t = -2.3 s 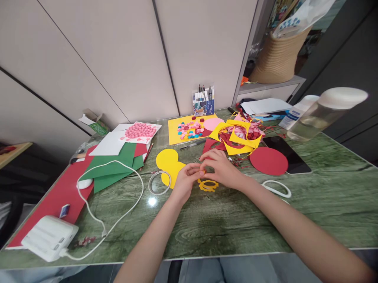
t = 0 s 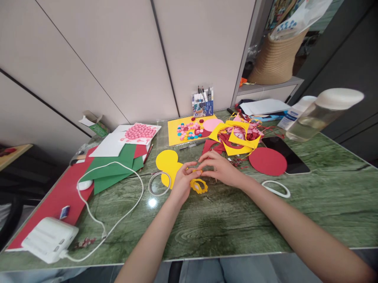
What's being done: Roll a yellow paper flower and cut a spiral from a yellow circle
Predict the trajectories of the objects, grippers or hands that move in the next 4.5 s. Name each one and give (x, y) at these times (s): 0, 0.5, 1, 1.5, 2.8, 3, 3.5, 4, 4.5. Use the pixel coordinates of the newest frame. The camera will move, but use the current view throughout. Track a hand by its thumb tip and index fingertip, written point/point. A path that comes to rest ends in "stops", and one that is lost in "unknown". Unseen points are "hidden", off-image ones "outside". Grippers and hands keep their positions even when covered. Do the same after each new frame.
scalloped yellow paper spiral: (199, 184) (200, 182) (205, 181) (208, 182) (207, 180) (208, 180) (207, 182) (199, 183) (200, 183)

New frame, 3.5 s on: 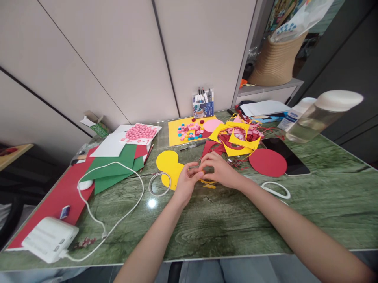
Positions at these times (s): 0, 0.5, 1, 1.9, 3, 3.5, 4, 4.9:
scalloped yellow paper spiral: (207, 182) (200, 183) (200, 184) (199, 183) (199, 182) (200, 182) (205, 184) (201, 180)

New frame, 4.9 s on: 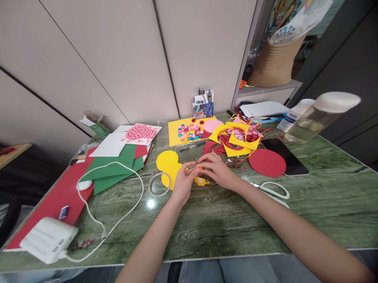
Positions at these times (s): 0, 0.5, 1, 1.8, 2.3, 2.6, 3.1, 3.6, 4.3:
scalloped yellow paper spiral: (201, 180) (203, 181) (203, 181) (205, 180) (208, 181) (208, 180) (203, 179) (203, 176) (209, 180)
left hand: (201, 169)/(197, 164) (204, 172)/(199, 166) (205, 173)/(198, 166) (205, 174)/(200, 165) (207, 175)/(204, 170) (207, 174)/(203, 168) (202, 172)/(199, 166) (200, 168)/(197, 165) (206, 174)/(203, 170)
right hand: (200, 171)/(195, 170) (201, 172)/(201, 170) (200, 176)/(201, 173) (200, 173)/(202, 172) (203, 174)/(205, 174) (202, 174)/(204, 173) (203, 174)/(197, 171) (202, 169)/(195, 168) (204, 175)/(204, 173)

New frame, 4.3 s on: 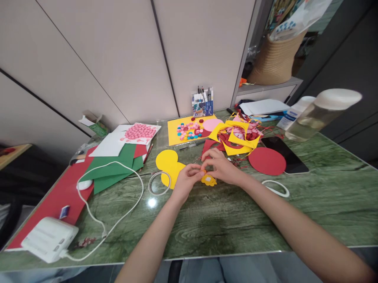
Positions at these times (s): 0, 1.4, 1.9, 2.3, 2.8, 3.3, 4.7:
scalloped yellow paper spiral: (209, 178) (204, 171) (206, 169) (205, 174) (204, 180) (206, 173) (203, 176)
left hand: (206, 173)/(202, 169) (200, 169)/(194, 166) (206, 174)/(203, 171) (201, 172)/(196, 166) (202, 174)/(198, 166) (201, 169)/(198, 166) (201, 172)/(196, 163)
right hand: (203, 174)/(203, 172) (204, 171)/(206, 168) (205, 167)/(207, 162) (202, 173)/(199, 170) (200, 177)/(196, 176) (201, 171)/(201, 169) (200, 173)/(199, 169)

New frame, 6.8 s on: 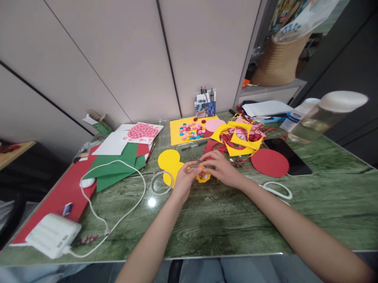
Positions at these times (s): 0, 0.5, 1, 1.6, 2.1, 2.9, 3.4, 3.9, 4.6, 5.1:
left hand: (203, 168)/(198, 164) (205, 173)/(202, 167) (205, 170)/(200, 166) (204, 171)/(199, 167) (205, 170)/(200, 165) (205, 172)/(201, 167) (206, 178)/(204, 169) (203, 170)/(198, 166) (200, 166)/(197, 163) (202, 169)/(200, 165)
right hand: (202, 170)/(198, 169) (205, 177)/(202, 175) (203, 174)/(204, 171) (203, 174)/(201, 171) (202, 172)/(201, 171) (203, 176)/(202, 172) (203, 180)/(204, 178) (203, 173)/(203, 170) (201, 169)/(196, 167) (201, 169)/(200, 167)

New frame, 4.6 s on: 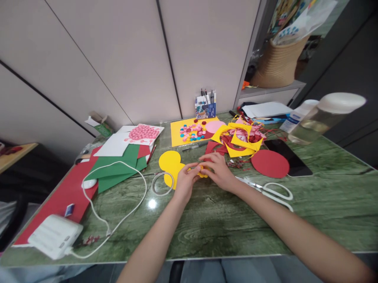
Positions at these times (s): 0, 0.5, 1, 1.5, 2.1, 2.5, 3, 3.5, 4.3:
left hand: (201, 167)/(198, 164) (203, 170)/(200, 166) (204, 172)/(201, 167) (203, 172)/(200, 165) (205, 173)/(201, 167) (205, 177)/(201, 168) (205, 172)/(201, 165) (206, 177)/(202, 168) (205, 173)/(200, 165)
right hand: (202, 170)/(197, 168) (202, 170)/(201, 168) (203, 175)/(201, 171) (203, 174)/(200, 172) (203, 175)/(203, 172) (203, 177)/(199, 175) (204, 171)/(202, 170) (204, 177)/(200, 175) (204, 175)/(204, 173)

